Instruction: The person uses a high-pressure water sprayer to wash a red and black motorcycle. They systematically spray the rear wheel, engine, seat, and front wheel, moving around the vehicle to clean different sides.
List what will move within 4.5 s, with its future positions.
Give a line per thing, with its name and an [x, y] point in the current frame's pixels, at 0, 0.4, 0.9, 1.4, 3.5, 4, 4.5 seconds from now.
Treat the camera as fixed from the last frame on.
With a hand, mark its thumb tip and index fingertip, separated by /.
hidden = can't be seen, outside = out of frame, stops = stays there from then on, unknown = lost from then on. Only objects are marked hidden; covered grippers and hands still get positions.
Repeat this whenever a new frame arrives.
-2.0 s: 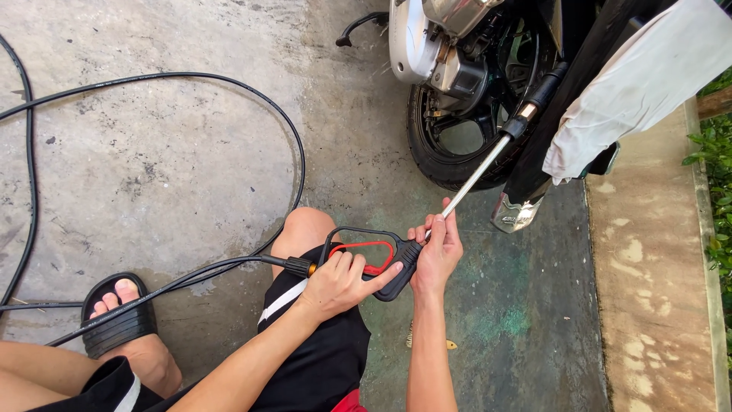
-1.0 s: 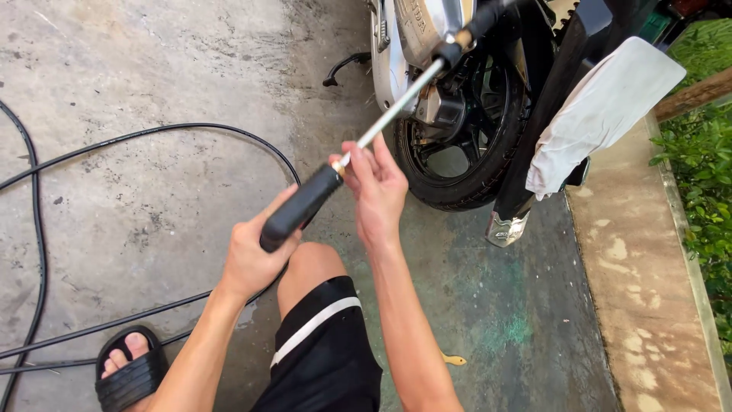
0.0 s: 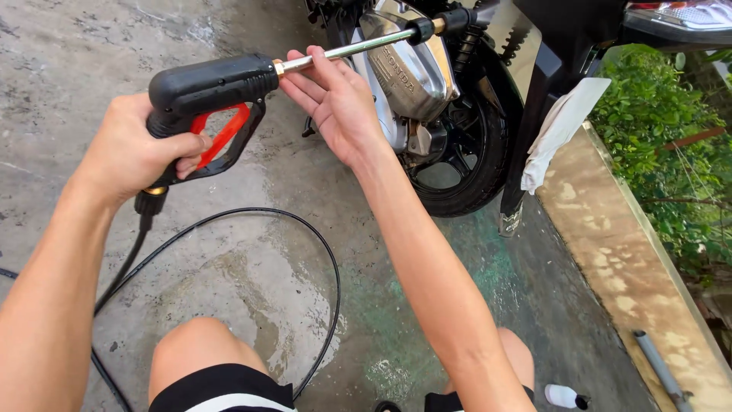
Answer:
black and red pressure washer spray gun: [261, 76] [267, 84] [293, 95] [292, 120] outside [588, 223] [672, 107]
left hand: [201, 143]/[195, 136] [200, 125]/[201, 100] [221, 120]/[246, 80] [201, 135]/[238, 102] unknown
right hand: [321, 49]/[306, 53] [327, 65]/[308, 67] [350, 89]/[334, 84] [353, 120]/[339, 116] [456, 218]/[455, 232] [558, 180]/[519, 201] [534, 174]/[518, 189]

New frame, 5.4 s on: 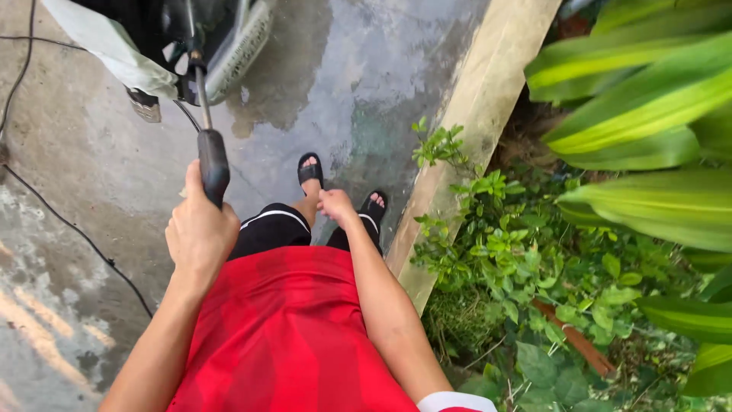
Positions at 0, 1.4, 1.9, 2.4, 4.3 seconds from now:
black and red pressure washer spray gun: [210, 140] [278, 84] [273, 84] [274, 144] hidden
left hand: [220, 203]/[197, 158] [284, 123]/[263, 88] [280, 125]/[256, 90] [276, 206]/[253, 162] unknown
right hand: [320, 193]/[319, 203] [324, 244]/[318, 239] [304, 260]/[306, 262] [294, 286]/[307, 283] outside/[247, 411]

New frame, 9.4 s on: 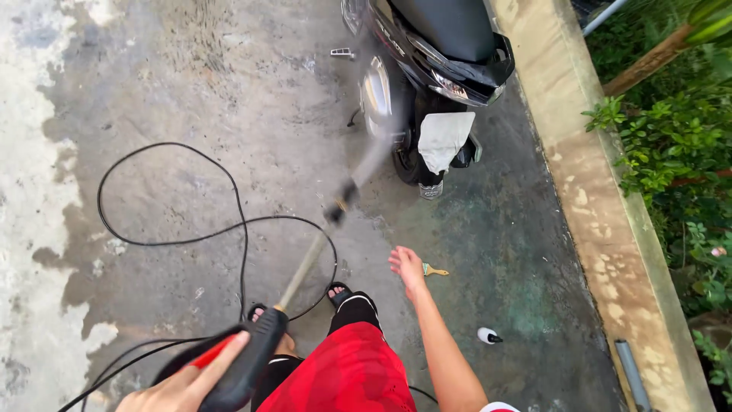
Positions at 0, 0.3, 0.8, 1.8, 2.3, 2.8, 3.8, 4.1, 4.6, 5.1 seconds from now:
black and red pressure washer spray gun: [271, 322] [218, 243] [282, 135] [103, 4] outside outside outside outside outside outside
left hand: [204, 395]/[227, 348] [189, 330]/[193, 259] [247, 177]/[250, 131] outside outside outside outside outside outside outside
right hand: [400, 247]/[395, 245] [362, 252]/[358, 247] [297, 115]/[291, 117] [239, 21]/outside [228, 14]/outside outside outside outside outside outside

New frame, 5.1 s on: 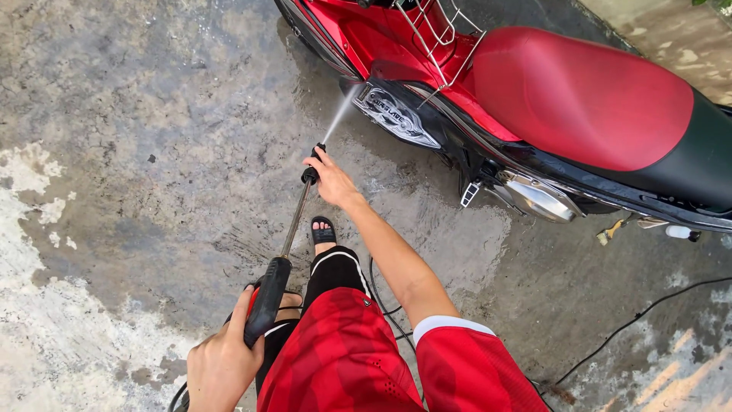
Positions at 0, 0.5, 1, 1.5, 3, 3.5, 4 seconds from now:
black and red pressure washer spray gun: [279, 268] [281, 264] [282, 262] [285, 262] [349, 276] [282, 279] [364, 294]
left hand: [257, 337]/[246, 287] [257, 330]/[248, 281] [254, 326]/[247, 274] [254, 325]/[252, 272] [307, 336]/[324, 277] [246, 335]/[245, 304] [311, 367]/[341, 307]
right hand: [322, 180]/[305, 163] [333, 184]/[319, 167] [340, 188]/[326, 170] [346, 191]/[336, 174] [424, 205]/[418, 181] [349, 133]/[334, 102] [425, 198]/[424, 173]

